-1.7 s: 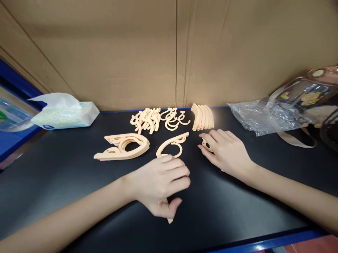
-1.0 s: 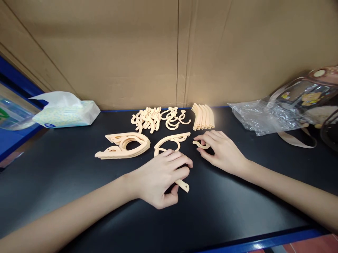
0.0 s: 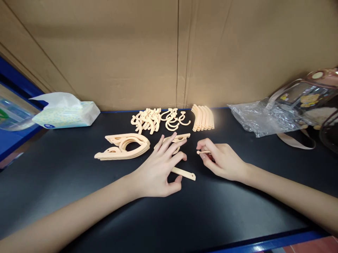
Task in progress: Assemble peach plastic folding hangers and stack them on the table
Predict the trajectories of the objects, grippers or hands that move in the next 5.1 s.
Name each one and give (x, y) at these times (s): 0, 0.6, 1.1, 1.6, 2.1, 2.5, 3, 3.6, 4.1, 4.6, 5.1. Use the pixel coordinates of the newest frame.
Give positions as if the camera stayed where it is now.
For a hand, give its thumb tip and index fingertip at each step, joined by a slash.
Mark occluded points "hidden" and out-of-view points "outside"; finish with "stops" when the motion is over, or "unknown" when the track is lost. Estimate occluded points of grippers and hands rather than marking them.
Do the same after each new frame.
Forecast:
peach plastic folding hanger: (173, 156) (175, 152) (176, 147) (176, 147) (176, 149) (176, 150) stops
small peach hanger end clip: (203, 152) (201, 149) (200, 152) (200, 152) (199, 155) (198, 157) (199, 160) stops
left hand: (177, 176)/(185, 164) (185, 167)/(181, 164) (183, 160)/(180, 160) (183, 160)/(180, 161) (183, 162)/(181, 163) (183, 162)/(180, 165) (183, 164)/(180, 166) stops
right hand: (201, 154)/(197, 151) (200, 152)/(197, 153) (199, 154)/(197, 158) (198, 157)/(200, 160) (197, 159)/(199, 160) (197, 161)/(202, 161) (199, 162)/(204, 161) (195, 167)/(202, 162) (194, 165)/(204, 163) stops

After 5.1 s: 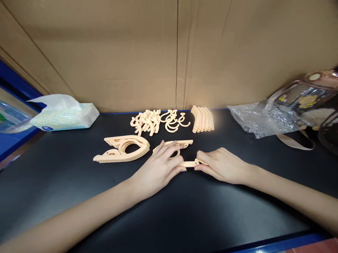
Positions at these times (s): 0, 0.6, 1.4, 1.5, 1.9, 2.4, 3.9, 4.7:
peach plastic folding hanger: (177, 154) (178, 154) (178, 155) (178, 154) (177, 157) (180, 158) (188, 172) (191, 169)
small peach hanger end clip: (201, 162) (201, 163) (204, 163) (205, 164) (207, 172) (203, 160) (193, 152) (183, 157)
left hand: (184, 168)/(181, 169) (184, 168)/(181, 170) (184, 168)/(181, 168) (185, 169)/(182, 164) (191, 179)/(183, 149) (191, 179)/(184, 147) (167, 163)/(186, 148) (177, 181)/(193, 151)
right hand: (195, 166)/(204, 166) (196, 167)/(204, 167) (195, 168)/(203, 166) (195, 169)/(204, 166) (199, 178)/(203, 176) (195, 164)/(203, 156) (200, 156)/(194, 155) (197, 178)/(189, 161)

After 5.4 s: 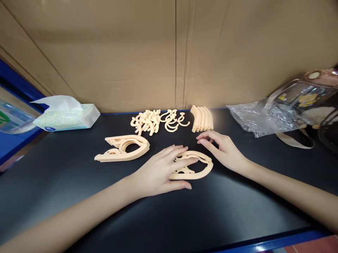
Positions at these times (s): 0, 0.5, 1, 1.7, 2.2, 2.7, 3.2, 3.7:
peach plastic folding hanger: (191, 165) (171, 159) (123, 143) stops
small peach hanger end clip: (169, 153) (159, 150) (110, 137) stops
left hand: (190, 189)/(197, 160) (165, 173)/(172, 134) (118, 152)/(121, 121) (119, 152)/(122, 125) (120, 153)/(124, 126) (120, 152)/(123, 126) (119, 153)/(123, 127) (118, 155)/(122, 127)
right hand: (201, 141)/(197, 140) (199, 150)/(194, 147) (196, 157)/(189, 146) stops

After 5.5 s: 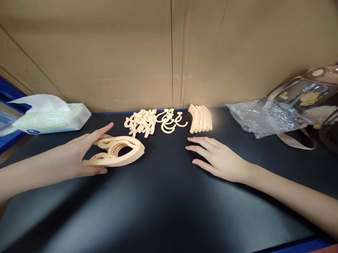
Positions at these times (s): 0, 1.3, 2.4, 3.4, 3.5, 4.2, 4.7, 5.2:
pair of curved peach hanger arms: hidden (208, 118) (207, 117) (185, 161) (185, 161) (191, 168) (190, 179) (190, 182)
right hand: (195, 161)/(188, 149) (198, 156)/(186, 149) (205, 114)/(208, 110) (200, 165)/(192, 159) (199, 165)/(190, 157) (198, 171)/(197, 168) (196, 182)/(189, 173) (195, 190)/(188, 175)

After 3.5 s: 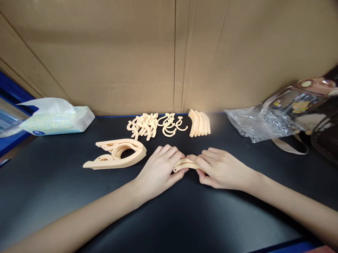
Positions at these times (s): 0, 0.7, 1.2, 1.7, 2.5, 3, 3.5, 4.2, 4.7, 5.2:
pair of curved peach hanger arms: (186, 164) (191, 170) (191, 181) (190, 183) (193, 185) stops
peach plastic hanger hook: (168, 133) (168, 133) (168, 133) (168, 133) (168, 133) (169, 133) (179, 143) (185, 148) (200, 154) (202, 154)
left hand: (188, 168)/(184, 165) (186, 174)/(185, 169) (181, 162)/(182, 168) (182, 160)/(182, 165) (164, 133)/(166, 132) (176, 152)/(176, 142) (193, 176)/(193, 151) (156, 117)/(153, 114) (141, 120)/(135, 126) (142, 121)/(137, 115)
right hand: (199, 167)/(191, 160) (198, 173)/(197, 170) (197, 184)/(190, 175) (196, 191)/(189, 177) (197, 173)/(191, 166) (198, 170)/(192, 164) (201, 161)/(196, 158) (198, 165)/(194, 161) (201, 162)/(208, 161) (204, 159)/(209, 161)

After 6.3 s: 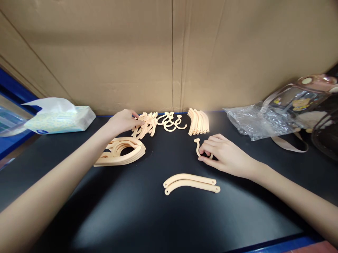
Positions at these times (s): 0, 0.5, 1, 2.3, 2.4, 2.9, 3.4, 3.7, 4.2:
pair of small peach hanger clips: (143, 124) (143, 122) hidden (150, 118) (154, 117) (173, 151) (174, 151) stops
left hand: (145, 123)/(139, 119) (145, 124)/(140, 126) unknown
right hand: (201, 157)/(204, 158) (201, 157)/(204, 158) (200, 157)/(203, 158) (201, 157)/(203, 158) (202, 157)/(204, 158) (202, 157)/(204, 158) (201, 157)/(204, 158) (201, 157)/(204, 158) (196, 164)/(189, 156)

